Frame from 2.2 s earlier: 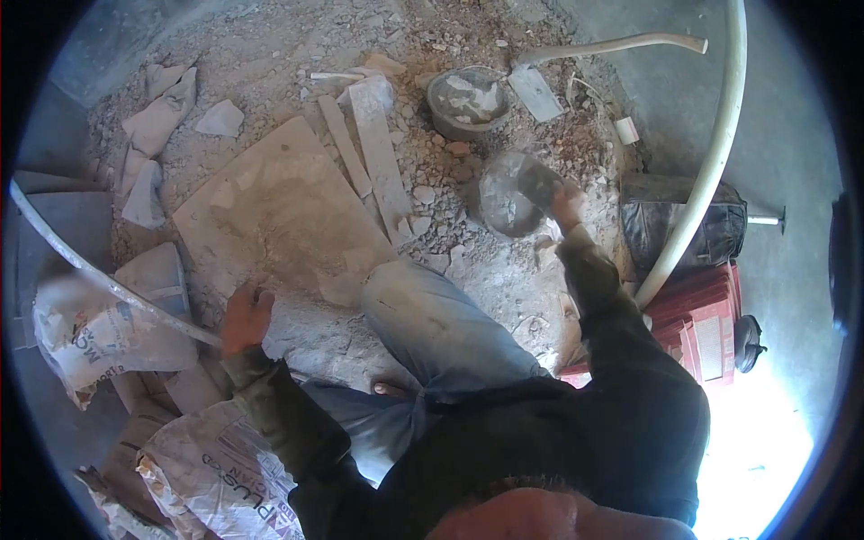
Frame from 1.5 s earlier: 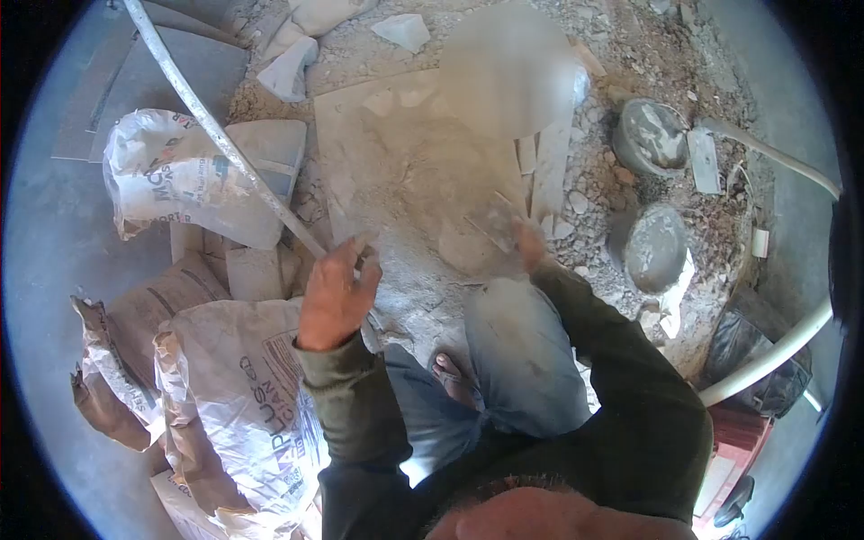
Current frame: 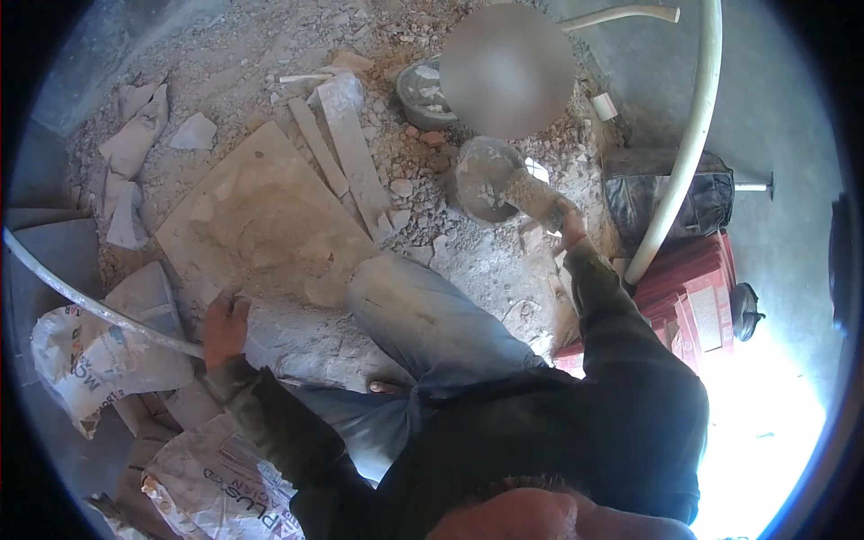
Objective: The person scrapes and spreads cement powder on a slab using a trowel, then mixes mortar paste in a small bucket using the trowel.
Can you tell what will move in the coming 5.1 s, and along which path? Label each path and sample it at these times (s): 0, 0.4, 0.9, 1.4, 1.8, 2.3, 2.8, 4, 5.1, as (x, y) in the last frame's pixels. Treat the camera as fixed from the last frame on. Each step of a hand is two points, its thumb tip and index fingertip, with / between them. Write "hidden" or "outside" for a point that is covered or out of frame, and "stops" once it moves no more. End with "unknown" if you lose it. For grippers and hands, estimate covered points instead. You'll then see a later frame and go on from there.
flat rectangular metal trowel: (533, 197) (538, 177) (429, 246) (335, 308) (310, 287) (357, 222) (511, 194) (333, 263) (278, 280)
left hand: (242, 304)/(237, 288) (238, 309)/(232, 295) (229, 339)/(221, 327) (241, 399)/(227, 380) (236, 398)/(225, 378) (235, 338)/(228, 320) (236, 316)/(231, 302) (175, 335)/(165, 326) (170, 383)/(149, 377)
right hand: (559, 204)/(553, 198) (553, 176)/(555, 174) (424, 289)/(419, 288) (341, 321)/(338, 313) (301, 285)/(300, 286) (389, 219)/(381, 220) (536, 204)/(530, 200) (358, 265)/(351, 255) (309, 288)/(298, 274)

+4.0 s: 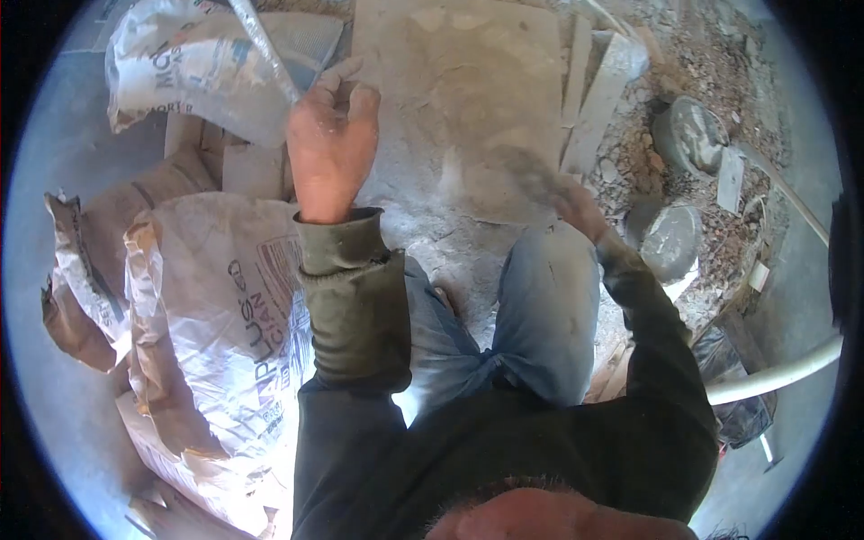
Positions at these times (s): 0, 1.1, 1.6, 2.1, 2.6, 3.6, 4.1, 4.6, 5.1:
flat rectangular metal trowel: (532, 175) (454, 136) (361, 122) (405, 119) (375, 70) (418, 152) (488, 209) (494, 117) (515, 89)
left hand: (370, 91)/(357, 71) (304, 136)/(273, 107) (289, 125)/(246, 103) (294, 119)/(258, 93) (278, 140)/(249, 112) (305, 106)/(286, 82) (333, 107)/(306, 78) (341, 107)/(316, 73) (343, 106)/(315, 70)
right hand: (553, 201)/(550, 185) (478, 169)/(478, 149) (371, 148)/(376, 135) (434, 140)/(449, 124) (374, 95)/(383, 88) (442, 162)/(444, 150) (509, 196)/(503, 187) (527, 141)/(522, 117) (514, 119)/(523, 109)

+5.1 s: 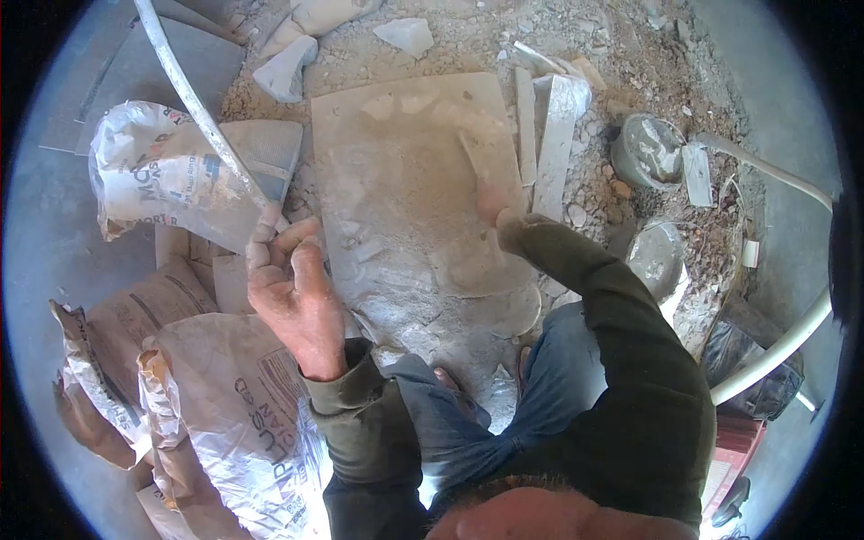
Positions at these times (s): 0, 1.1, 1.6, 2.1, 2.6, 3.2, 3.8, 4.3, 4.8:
flat rectangular metal trowel: (471, 162) (530, 238) (476, 218) (464, 208) (567, 216) (671, 285) (687, 276) (646, 263) (493, 205)
left hand: (304, 244)/(274, 210) (290, 241)/(268, 210) (289, 255)/(267, 229) (298, 250)/(273, 225) (311, 198)/(303, 182) (320, 178)/(312, 165) (312, 181)/(302, 165) (310, 187)/(294, 175) (309, 260)/(292, 231)
right hand: (475, 192)/(483, 179) (553, 251)/(549, 238) (480, 201)/(475, 199) (472, 204)/(475, 193) (604, 227)/(592, 220) (691, 301)/(686, 295) (706, 286)/(700, 283) (674, 283)/(670, 273) (504, 197)/(494, 195)

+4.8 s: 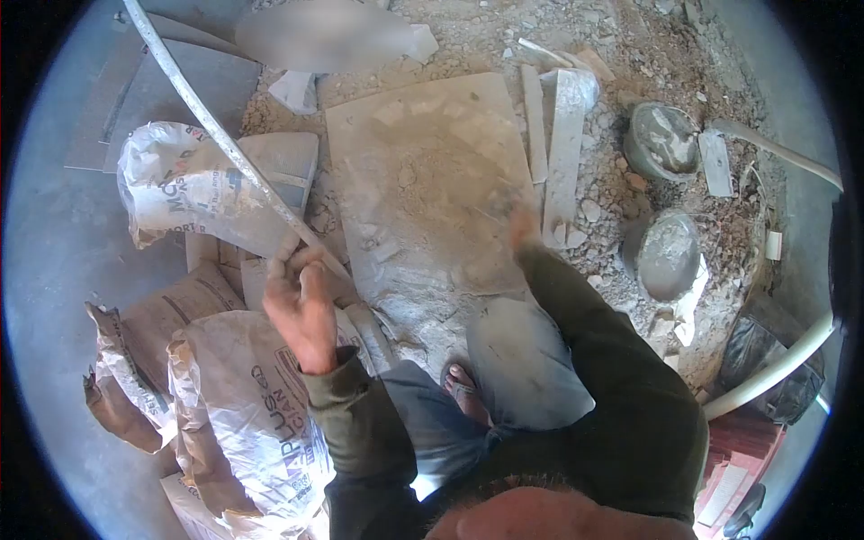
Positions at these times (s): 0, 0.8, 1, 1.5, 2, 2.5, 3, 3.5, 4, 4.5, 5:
flat rectangular metal trowel: (504, 204) (570, 204) (655, 244) (689, 275) (698, 282) (706, 267) (513, 267) (463, 215) (615, 235) (704, 300) (721, 274)
left hand: (310, 263)/(297, 238) (352, 215)/(344, 189) (367, 193)/(359, 172) (386, 187)/(374, 166) (382, 185)/(365, 167) (355, 191)/(344, 176) (316, 249)/(311, 228) (301, 298)/(289, 273) (346, 203)/(338, 183) (338, 188)/(331, 171) (327, 199)/(326, 181)
right hand: (514, 195)/(505, 193) (610, 209)/(596, 204) (691, 254)/(679, 247) (712, 274)/(707, 270) (722, 282)/(719, 276) (733, 283)/(726, 275) (535, 272)/(533, 274) (470, 201)/(461, 203) (645, 251)/(635, 238) (720, 308)/(718, 303) (736, 282)/(736, 281)

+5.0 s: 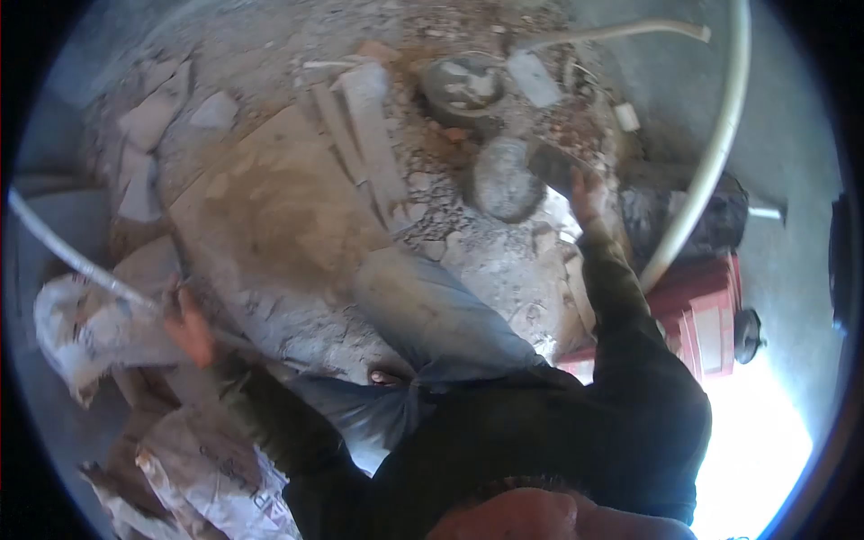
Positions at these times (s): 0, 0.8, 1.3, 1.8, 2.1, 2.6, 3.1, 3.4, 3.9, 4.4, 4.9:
flat rectangular metal trowel: (555, 169) (306, 199) (280, 200) (460, 167) (540, 184) (525, 179) (536, 166) (557, 164) (389, 203) (290, 158) (225, 153)
left hand: (182, 287)/(178, 274) (207, 395)/(186, 381) (202, 361)/(185, 343) (196, 293)/(187, 278) (197, 287)/(188, 272) (201, 288)/(191, 273) (200, 284)/(187, 271) (198, 284)/(187, 271) (191, 318)/(175, 301) (224, 406)/(202, 387) (237, 422)/(210, 402)
right hand: (573, 167)/(576, 166) (302, 185)/(307, 182) (304, 180)/(298, 181) (499, 160)/(489, 158) (568, 178)/(560, 175) (547, 172)/(542, 169) (565, 161)/(560, 159) (575, 159)/(577, 155) (413, 189)/(409, 191) (293, 144)/(296, 141) (216, 152)/(216, 146)

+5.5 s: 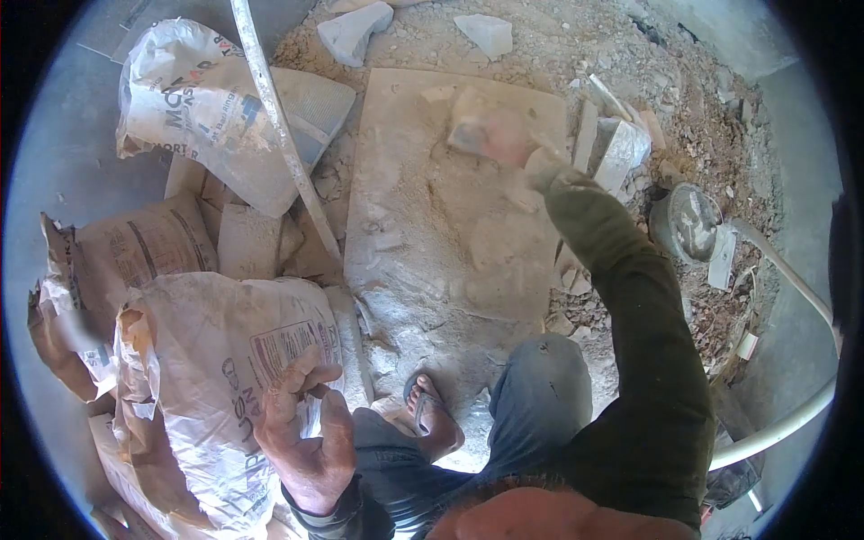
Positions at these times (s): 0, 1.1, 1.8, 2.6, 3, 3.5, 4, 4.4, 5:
flat rectangular metal trowel: (473, 132) (482, 149) (481, 180) (651, 324) (667, 390) (673, 375) (699, 359) (548, 307) (465, 203)
left hand: (328, 402)/(311, 354) (361, 374)/(353, 326) (375, 348)/(369, 304) (413, 212)/(408, 181) (419, 199)/(415, 172) (403, 193)/(399, 167) (394, 197)/(389, 173) (375, 227)/(372, 201) (323, 309)/(315, 267)
right hand: (468, 132)/(471, 127) (471, 155)/(467, 147) (503, 173)/(497, 176) (674, 354)/(668, 341) (682, 405)/(679, 402) (692, 390)/(688, 385) (713, 374)/(713, 367) (567, 327)/(559, 322) (485, 209)/(474, 204)

